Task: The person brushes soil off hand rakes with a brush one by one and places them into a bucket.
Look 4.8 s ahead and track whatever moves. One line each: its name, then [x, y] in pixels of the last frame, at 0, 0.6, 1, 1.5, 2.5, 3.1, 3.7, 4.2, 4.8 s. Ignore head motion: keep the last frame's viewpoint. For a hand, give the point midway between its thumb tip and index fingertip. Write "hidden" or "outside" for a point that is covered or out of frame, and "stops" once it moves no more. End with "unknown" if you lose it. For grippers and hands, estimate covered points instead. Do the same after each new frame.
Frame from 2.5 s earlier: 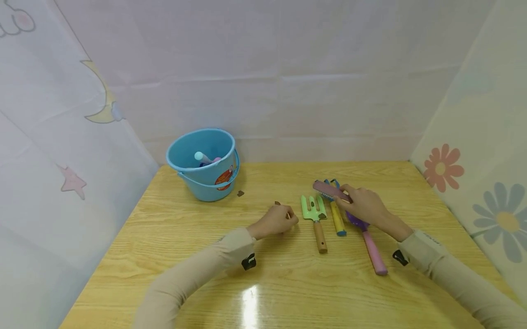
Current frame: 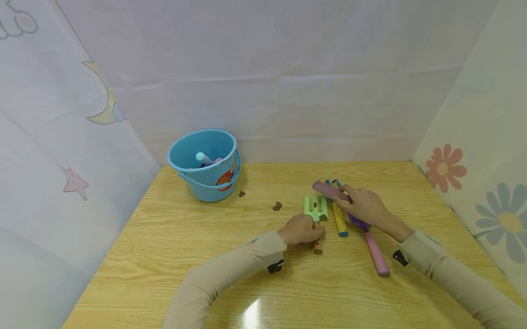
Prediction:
green hand rake with wooden handle: [316, 221] [311, 219] [309, 218] [306, 218] [294, 213] [283, 211] stops
pink scrub brush: [333, 193] [333, 194] [331, 193] [330, 194] [323, 197] [317, 197] [306, 197] [307, 195] [310, 194]
left hand: [322, 236] [316, 232] [314, 230] [309, 229] [298, 224] [288, 222] [283, 218] stops
right hand: [344, 196] [344, 197] [342, 197] [341, 198] [334, 200] [329, 201] [314, 201] [315, 200] [319, 197]

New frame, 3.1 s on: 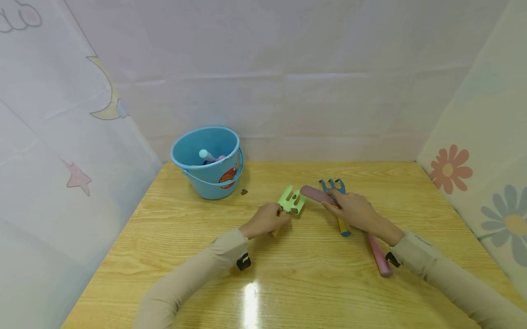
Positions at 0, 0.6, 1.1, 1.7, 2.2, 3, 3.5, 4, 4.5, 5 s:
pink scrub brush: [320, 196] [310, 197] [310, 195] [314, 193] [316, 194] [312, 197] [305, 204] [311, 206] [305, 207] [313, 206]
right hand: [332, 201] [317, 200] [318, 199] [323, 197] [324, 196] [321, 200] [315, 207] [320, 209] [313, 209] [322, 209]

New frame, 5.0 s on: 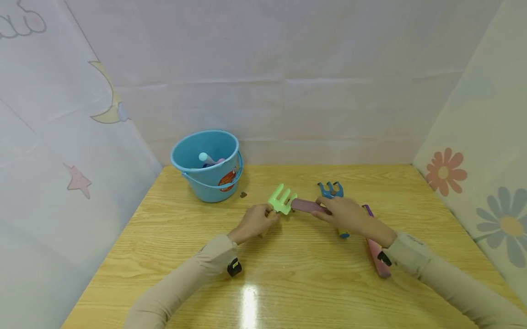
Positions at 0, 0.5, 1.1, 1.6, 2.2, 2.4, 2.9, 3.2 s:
green hand rake with wooden handle: [277, 209] [276, 208] [275, 210] [276, 210] [270, 198] [269, 194] [260, 178] [257, 174]
left hand: [280, 220] [279, 218] [277, 220] [279, 220] [275, 208] [272, 204] [263, 190] [257, 184]

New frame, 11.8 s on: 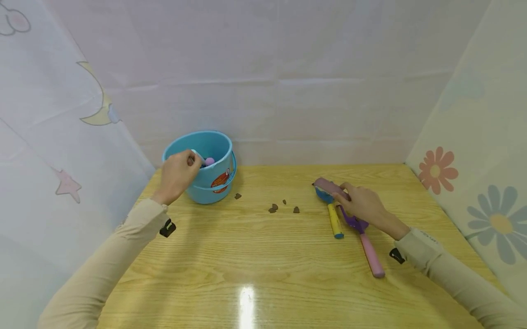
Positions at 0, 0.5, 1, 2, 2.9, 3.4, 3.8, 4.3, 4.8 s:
left hand: [201, 160] [207, 162] [215, 165] [237, 183] [254, 195] [264, 201] [271, 204] [282, 210] [292, 215]

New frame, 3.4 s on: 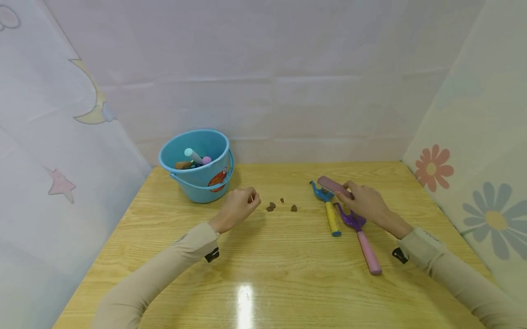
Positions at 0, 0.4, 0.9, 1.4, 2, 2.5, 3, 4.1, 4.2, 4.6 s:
left hand: [262, 200] [268, 203] [280, 208] [289, 214] [303, 216] [316, 220] [325, 215] [334, 222] stops

